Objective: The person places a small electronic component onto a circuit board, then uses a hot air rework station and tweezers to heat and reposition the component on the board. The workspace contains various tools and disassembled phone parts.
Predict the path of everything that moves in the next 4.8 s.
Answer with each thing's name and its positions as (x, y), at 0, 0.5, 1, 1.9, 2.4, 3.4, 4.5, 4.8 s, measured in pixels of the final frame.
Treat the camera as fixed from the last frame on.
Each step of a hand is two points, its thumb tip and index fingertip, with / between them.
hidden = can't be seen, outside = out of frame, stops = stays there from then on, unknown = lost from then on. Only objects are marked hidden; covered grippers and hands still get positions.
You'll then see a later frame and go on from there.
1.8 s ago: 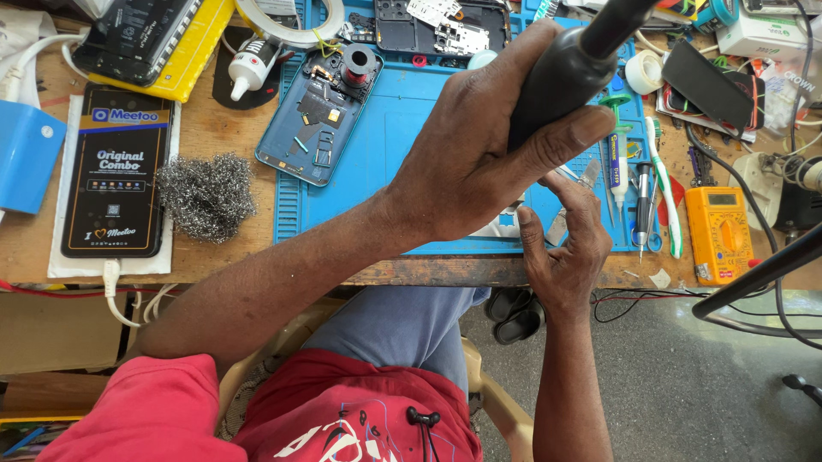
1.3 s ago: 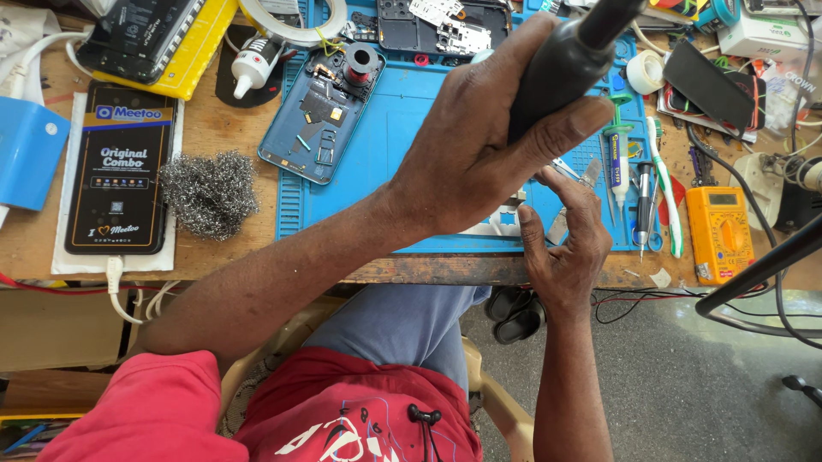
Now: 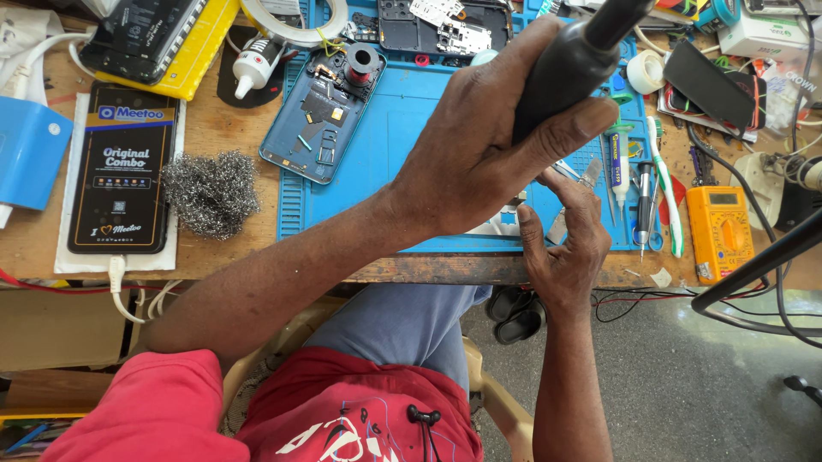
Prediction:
black hot air gun handpiece: (565, 72) (554, 68) (561, 74) (556, 71) (559, 76) (535, 81) (514, 79) (512, 74)
left hand: (610, 122)/(572, 74) (599, 119)/(559, 84) (592, 126)/(571, 65) (580, 129)/(567, 74) (605, 122)/(564, 87) (564, 136)/(545, 82) (543, 135)/(525, 80) (552, 123)/(530, 78)

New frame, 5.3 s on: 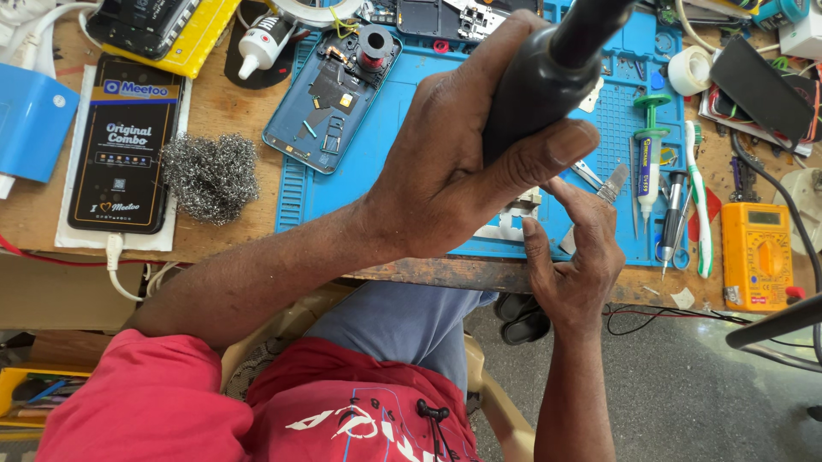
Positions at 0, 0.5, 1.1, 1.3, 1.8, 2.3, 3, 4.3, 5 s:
black hot air gun handpiece: (537, 87) (544, 91) (545, 88) (500, 133) (553, 89) (549, 88) (554, 91) (549, 83) (551, 80)
silver perforated tweezers: (584, 173) (584, 173) (584, 173) (542, 182) (653, 173) (663, 196) (659, 198) stops
left hand: (574, 155)/(547, 96) (574, 158)/(551, 102) (586, 147)/(546, 99) (565, 167)/(534, 126) (591, 152)/(561, 103) (588, 142)/(563, 92) (582, 150)/(569, 94) (590, 139)/(560, 86) (586, 141)/(571, 83)
right hand: (524, 218)/(553, 186) (525, 217)/(556, 187) (529, 214)/(556, 182) (533, 209)/(552, 178) (624, 162)/(662, 117) (636, 196)/(679, 191) (628, 197)/(673, 194) stops

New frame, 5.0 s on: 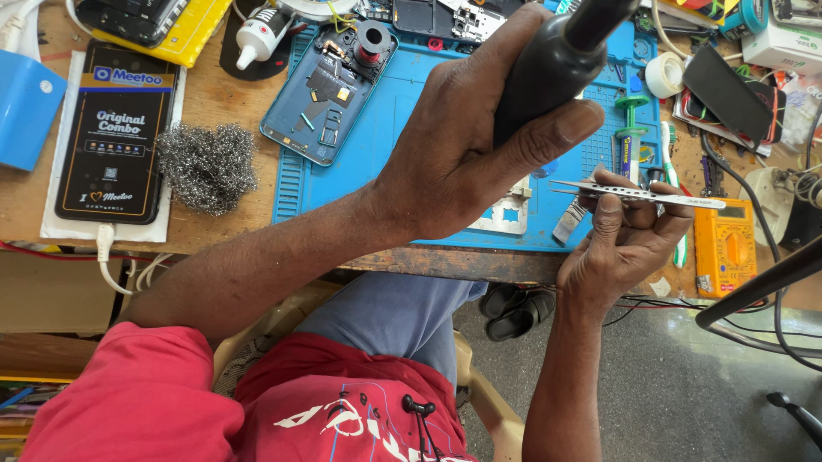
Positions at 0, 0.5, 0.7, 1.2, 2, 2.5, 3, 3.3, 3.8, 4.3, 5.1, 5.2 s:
left hand: (580, 130)/(565, 78) (581, 135)/(554, 97) (584, 139)/(556, 96) (590, 132)/(559, 77) (580, 136)/(557, 93) (574, 130)/(562, 87) (569, 123)/(550, 72) (571, 121)/(554, 69) (572, 124)/(555, 71) (581, 131)/(559, 85) (570, 130)/(554, 83) (563, 126)/(555, 70)

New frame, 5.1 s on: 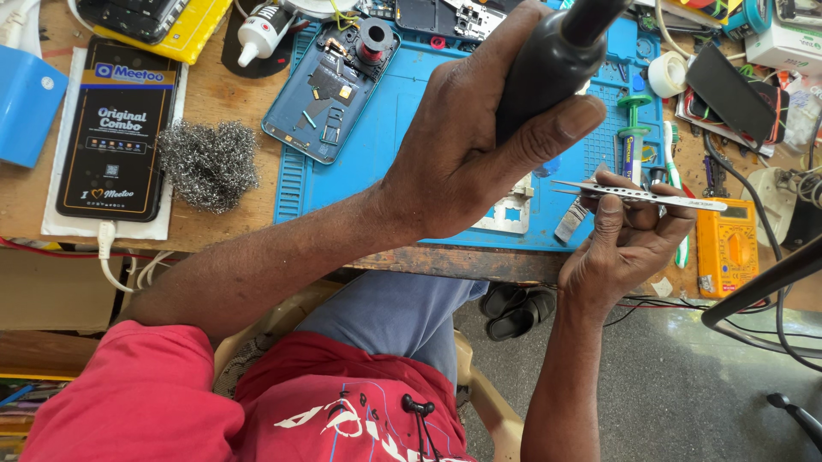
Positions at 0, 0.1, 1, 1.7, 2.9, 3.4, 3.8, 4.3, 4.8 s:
left hand: (578, 128)/(560, 81) (571, 124)/(562, 67) (581, 125)/(567, 78) (581, 133)/(563, 88) (559, 123)/(560, 45) (561, 123)/(564, 53) (565, 126)/(570, 50) (592, 125)/(558, 92) (576, 127)/(563, 83)

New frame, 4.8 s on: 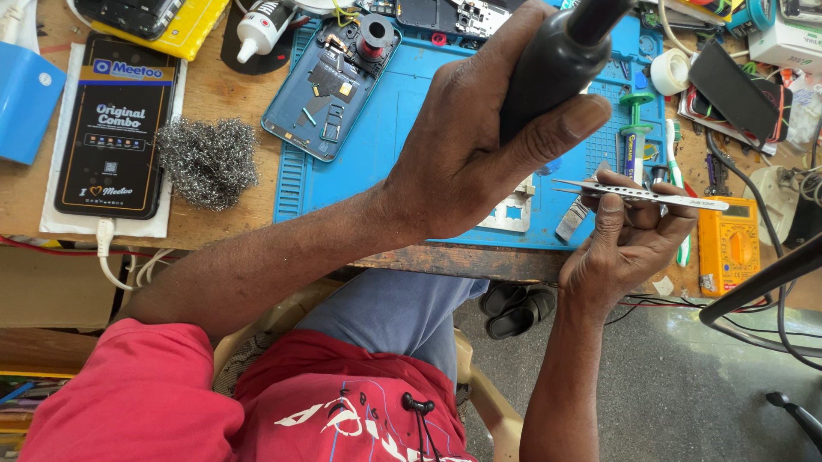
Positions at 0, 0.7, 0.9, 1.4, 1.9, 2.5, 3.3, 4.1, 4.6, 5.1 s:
silver perforated tweezers: (641, 194) (639, 196) (634, 196) (564, 205) (564, 208) (550, 209) (536, 202) stops
left hand: (580, 128)/(567, 82) (560, 126)/(564, 48) (568, 124)/(564, 60) (607, 113)/(566, 78) (580, 124)/(556, 68) (603, 109)/(567, 40) (580, 125)/(558, 66) (559, 134)/(565, 50) (570, 129)/(564, 56) (565, 135)/(566, 47)
right hand: (610, 193)/(653, 192) (610, 193)/(649, 196) (605, 193)/(647, 193) (544, 210)/(584, 193) (540, 209)/(580, 199) (528, 209)/(563, 202) (511, 207)/(548, 192) (506, 205)/(542, 193) stops

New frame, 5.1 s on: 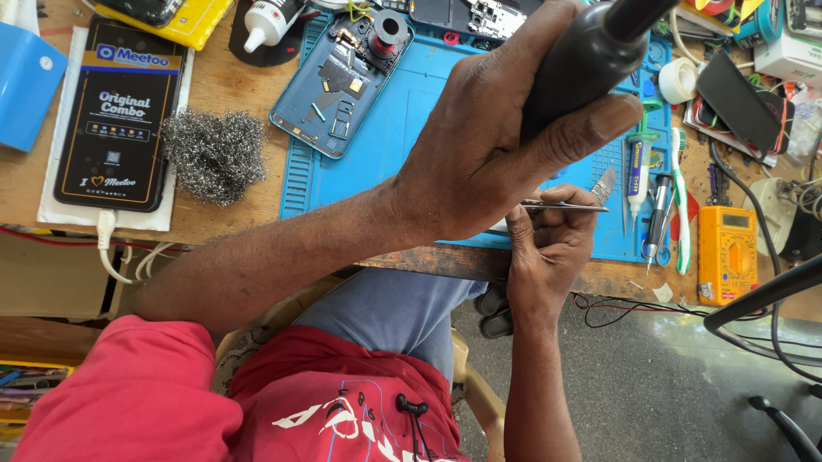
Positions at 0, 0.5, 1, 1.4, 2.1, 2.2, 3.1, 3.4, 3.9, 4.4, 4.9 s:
silver perforated tweezers: (537, 204) (535, 204) (535, 204) (537, 204) (544, 207) (553, 209) (556, 209) (557, 211) (555, 211) (557, 211) (543, 209)
left hand: (587, 140)/(589, 51) (594, 144)/(585, 74) (593, 143)/(595, 66) (590, 144)/(595, 66) (595, 142)/(587, 78) (597, 140)/(581, 80) (603, 131)/(575, 81) (592, 131)/(585, 52) (592, 124)/(586, 48) (584, 129)/(588, 47) (587, 131)/(591, 56)
right hand: (512, 206)/(546, 194) (512, 205)/(547, 191) (512, 204)/(548, 194) (513, 205)/(549, 194) (518, 206)/(556, 196) (525, 207)/(565, 200) (529, 209)/(570, 203) (531, 208)/(571, 204) (530, 209)/(568, 206) (530, 209)/(570, 206) (516, 209)/(557, 201)

